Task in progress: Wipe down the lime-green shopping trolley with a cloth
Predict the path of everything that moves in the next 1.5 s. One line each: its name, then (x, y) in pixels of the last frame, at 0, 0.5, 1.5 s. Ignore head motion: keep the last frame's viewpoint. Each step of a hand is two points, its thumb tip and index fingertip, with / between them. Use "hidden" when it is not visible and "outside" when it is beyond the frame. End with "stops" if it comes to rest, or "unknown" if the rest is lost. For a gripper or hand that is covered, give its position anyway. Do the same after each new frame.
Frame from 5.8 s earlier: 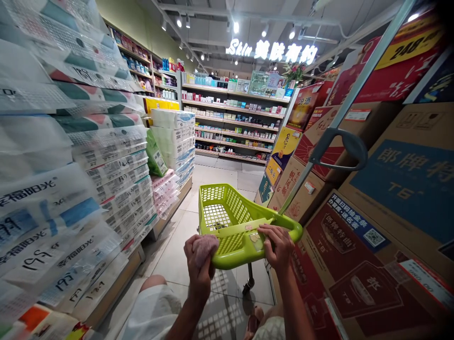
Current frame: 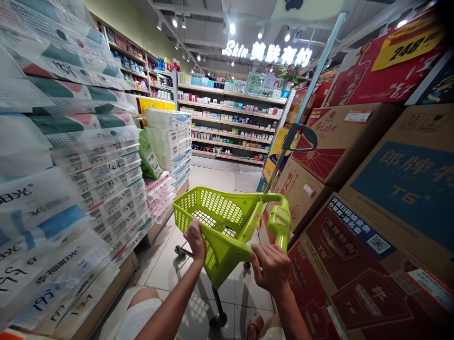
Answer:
pink cloth: (194, 229) (203, 238) (211, 235)
left hand: (200, 233)/(200, 231) (204, 243)/(207, 237) (212, 243)/(215, 232)
right hand: (253, 253)/(250, 249) (256, 254)/(253, 247) (264, 239)/(266, 248)

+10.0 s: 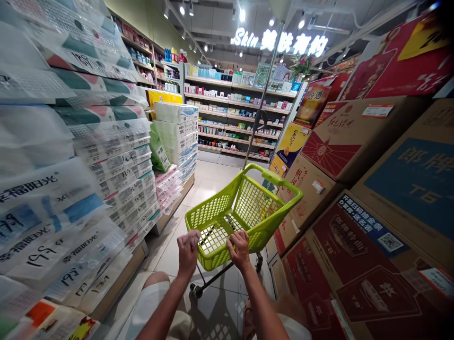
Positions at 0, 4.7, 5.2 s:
lime-green shopping trolley: (233, 219) (241, 226) (242, 223)
pink cloth: (192, 238) (197, 255) (198, 246)
left hand: (195, 242)/(194, 237) (203, 253)/(204, 254) (200, 249)/(199, 245)
right hand: (229, 240)/(230, 246) (258, 250)/(261, 256) (227, 269)/(228, 277)

